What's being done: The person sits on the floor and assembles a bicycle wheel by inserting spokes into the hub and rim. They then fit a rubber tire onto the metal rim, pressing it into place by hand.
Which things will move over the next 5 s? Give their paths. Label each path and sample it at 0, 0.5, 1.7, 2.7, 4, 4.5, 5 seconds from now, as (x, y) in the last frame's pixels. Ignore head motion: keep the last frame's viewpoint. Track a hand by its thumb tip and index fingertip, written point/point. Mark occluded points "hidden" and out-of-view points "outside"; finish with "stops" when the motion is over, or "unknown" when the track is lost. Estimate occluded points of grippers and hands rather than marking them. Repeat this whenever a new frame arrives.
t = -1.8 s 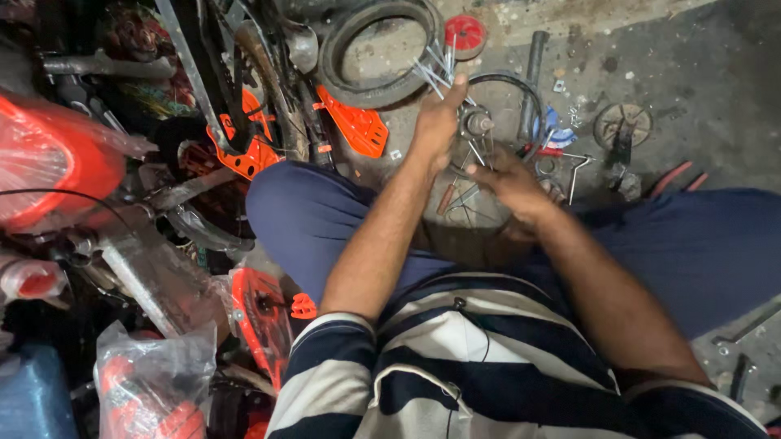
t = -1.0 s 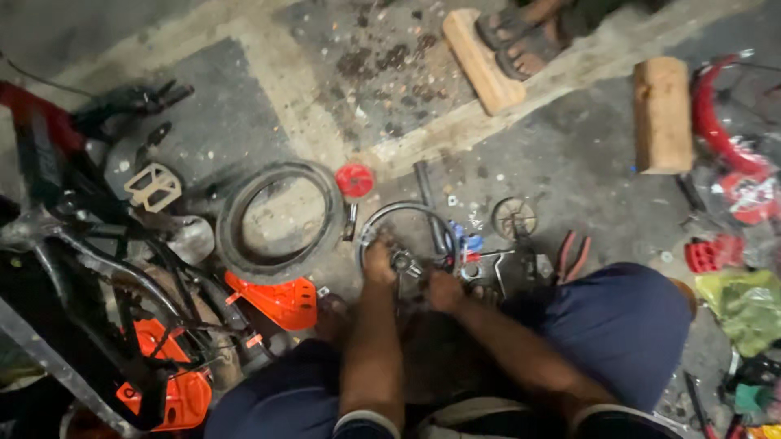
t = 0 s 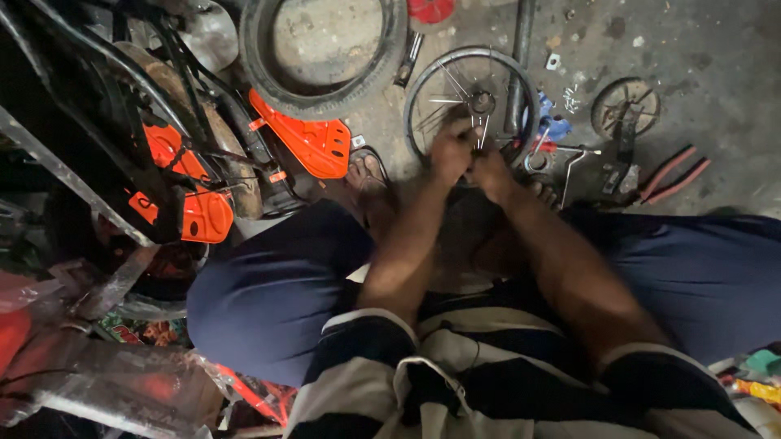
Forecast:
black metal wheel rim: (471, 113) (471, 113) (471, 113) (471, 113) (470, 122) (498, 114) (528, 146)
wheel hub with spokes: (481, 104) (475, 106) (469, 102) (466, 101) (453, 120) (481, 105) (483, 101)
left hand: (481, 131)/(475, 125) (474, 137)/(472, 132) (472, 130)/(468, 126) (477, 129)/(470, 128) (471, 131)/(467, 128) (490, 143)/(486, 135) (493, 143)/(491, 129)
right hand: (468, 160)/(467, 141) (479, 141)/(481, 134) (479, 142)/(482, 133) (479, 143)/(475, 134) (526, 108)/(539, 96) (557, 96)/(580, 76) (617, 134)/(624, 145)

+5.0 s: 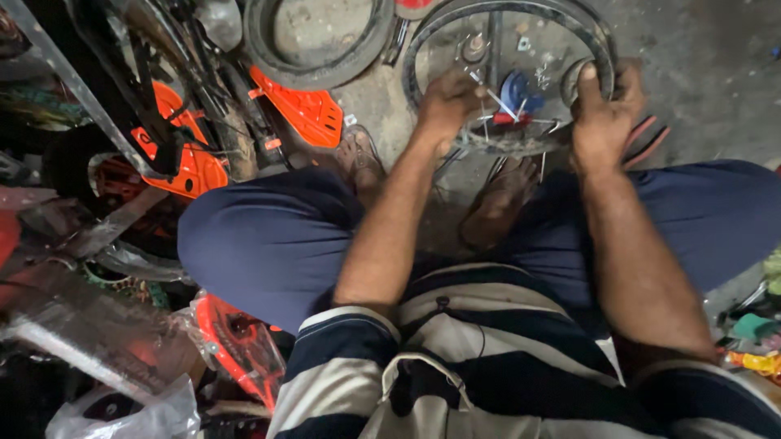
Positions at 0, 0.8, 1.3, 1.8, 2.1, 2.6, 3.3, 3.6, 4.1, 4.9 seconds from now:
black metal wheel rim: (510, 73) (503, 94) (495, 96) (495, 89) (501, 82) (498, 83) (500, 62) (498, 57) (494, 66) (489, 69)
wheel hub with spokes: (472, 55) (488, 45) (492, 47) (486, 40) (488, 36) (486, 35) (482, 53) (481, 61) (481, 75) (479, 79)
left hand: (482, 95)/(480, 83) (487, 99)/(488, 91) (477, 114)/(491, 103) (489, 88)/(504, 92) (490, 90)/(496, 93) (491, 88)/(498, 91) (484, 96)/(484, 78) (484, 100)/(485, 82) (481, 109)/(486, 106) (481, 115)/(483, 114)
right hand: (588, 65)/(595, 77) (581, 67)/(587, 69) (574, 69)/(573, 72) (576, 61)/(580, 68) (589, 54)/(587, 59) (582, 56)/(581, 68) (583, 42)/(586, 62) (579, 37)/(582, 59) (568, 39)/(572, 63) (563, 40)/(567, 65)

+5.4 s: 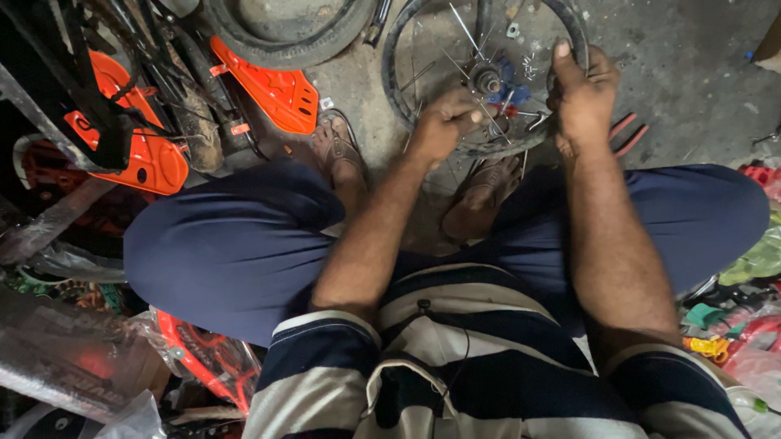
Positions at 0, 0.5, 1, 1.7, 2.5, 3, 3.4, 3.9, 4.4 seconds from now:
black metal wheel rim: (486, 67) (474, 71) (454, 68) (450, 73) (437, 56) (419, 63) (419, 64) (419, 71) (420, 72)
wheel hub with spokes: (486, 80) (490, 87) (447, 92) (443, 98) (439, 83) (430, 81) (431, 82) stops
left hand: (480, 115)/(488, 107) (484, 121)/(487, 110) (446, 123)/(450, 112) (458, 134)/(449, 117) (469, 126)/(458, 95) (469, 114)/(452, 95) (469, 114)/(455, 86) (469, 120)/(456, 93) (471, 118)/(456, 98)
right hand: (560, 45)/(563, 62) (545, 50)/(554, 70) (500, 41)/(508, 47) (493, 48)/(501, 62) (543, 76)/(546, 64) (527, 87)/(531, 81) (547, 88)/(541, 81) (489, 101)/(488, 97) (485, 103)/(485, 102)

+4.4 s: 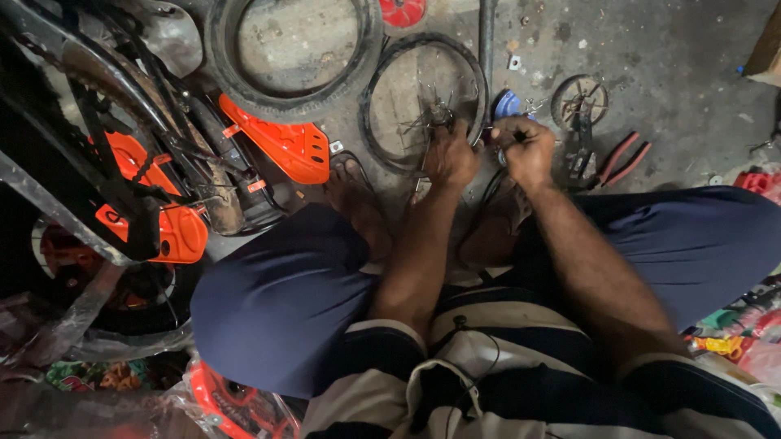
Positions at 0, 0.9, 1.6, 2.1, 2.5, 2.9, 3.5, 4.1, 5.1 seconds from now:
black metal wheel rim: (423, 105) (421, 104) (423, 104) (420, 104) (422, 102) (421, 101) (425, 89) (429, 81) (432, 92)
wheel hub with spokes: (439, 117) (438, 117) (439, 116) (435, 116) (437, 115) (429, 121) (445, 98) (446, 95) (442, 101)
left hand: (480, 145)/(462, 126) (480, 144)/(461, 126) (476, 147)/(461, 124) (481, 141)/(460, 124) (480, 141)/(460, 124) (464, 157)/(459, 119) (484, 126)/(471, 116) (487, 137)/(478, 109) (492, 129)/(480, 113)
right hand: (496, 132)/(495, 131) (502, 129)/(497, 123) (487, 126)/(508, 132) (488, 125)/(495, 125) (490, 112)/(496, 122) (509, 106)/(500, 103) (543, 108)/(545, 110) (537, 92)/(544, 81) (508, 135)/(509, 130)

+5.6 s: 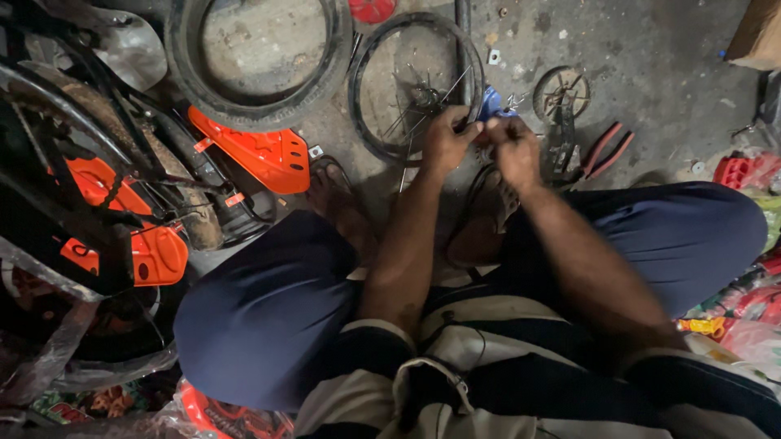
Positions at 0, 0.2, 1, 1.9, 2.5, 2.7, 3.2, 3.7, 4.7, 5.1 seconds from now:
black metal wheel rim: (416, 90) (416, 92) (416, 91) (423, 113) (426, 120) (422, 133) (426, 118) (425, 105) (449, 116) (433, 123)
wheel hub with spokes: (426, 99) (426, 100) (424, 99) (420, 105) (427, 109) (425, 112) (428, 111) (414, 85) (436, 85) (422, 92)
left hand: (480, 125)/(468, 110) (481, 127)/(467, 111) (480, 126)/(467, 111) (408, 133)/(391, 106) (425, 131)/(413, 119) (422, 128)/(414, 118) (425, 126)/(417, 115) (417, 108)/(396, 92) (451, 124)/(424, 117) (431, 118)/(412, 113)
right hand: (490, 125)/(493, 133) (495, 119)/(490, 136) (499, 122)/(493, 136) (483, 134)/(484, 128) (475, 136)/(481, 129) (473, 143)/(478, 137) (482, 120)/(488, 119) (494, 110)/(507, 109) (522, 106)/(529, 103) (510, 111)/(514, 106)

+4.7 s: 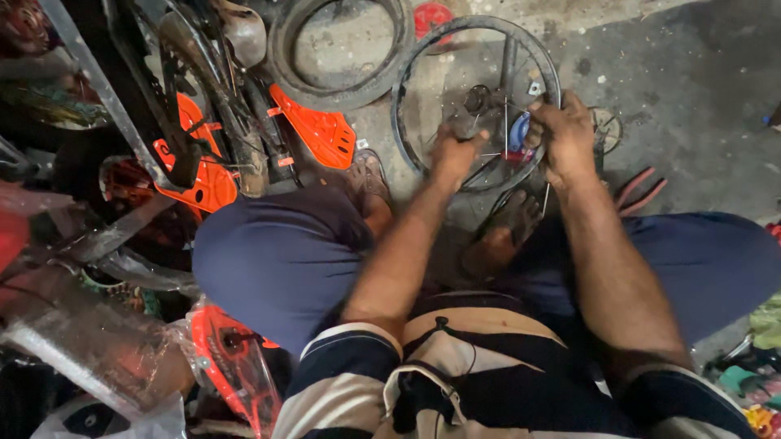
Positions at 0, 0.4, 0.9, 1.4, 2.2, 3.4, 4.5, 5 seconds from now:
wheel hub with spokes: (478, 100) (468, 108) (463, 108) (481, 111) (488, 112) (491, 106) (472, 115) (475, 113)
left hand: (485, 133)/(465, 127) (471, 131)/(456, 125) (465, 132)/(446, 111) (475, 145)/(462, 146) (529, 146)/(535, 145) (517, 147)/(522, 135) (505, 142)/(513, 138) (498, 133)/(502, 129)
right hand: (535, 105)/(542, 104) (526, 110)/(530, 107) (526, 105)/(529, 101) (532, 98)/(537, 98) (567, 93)/(550, 96) (565, 91)/(560, 100) (522, 74)/(523, 89) (572, 129)/(575, 131)

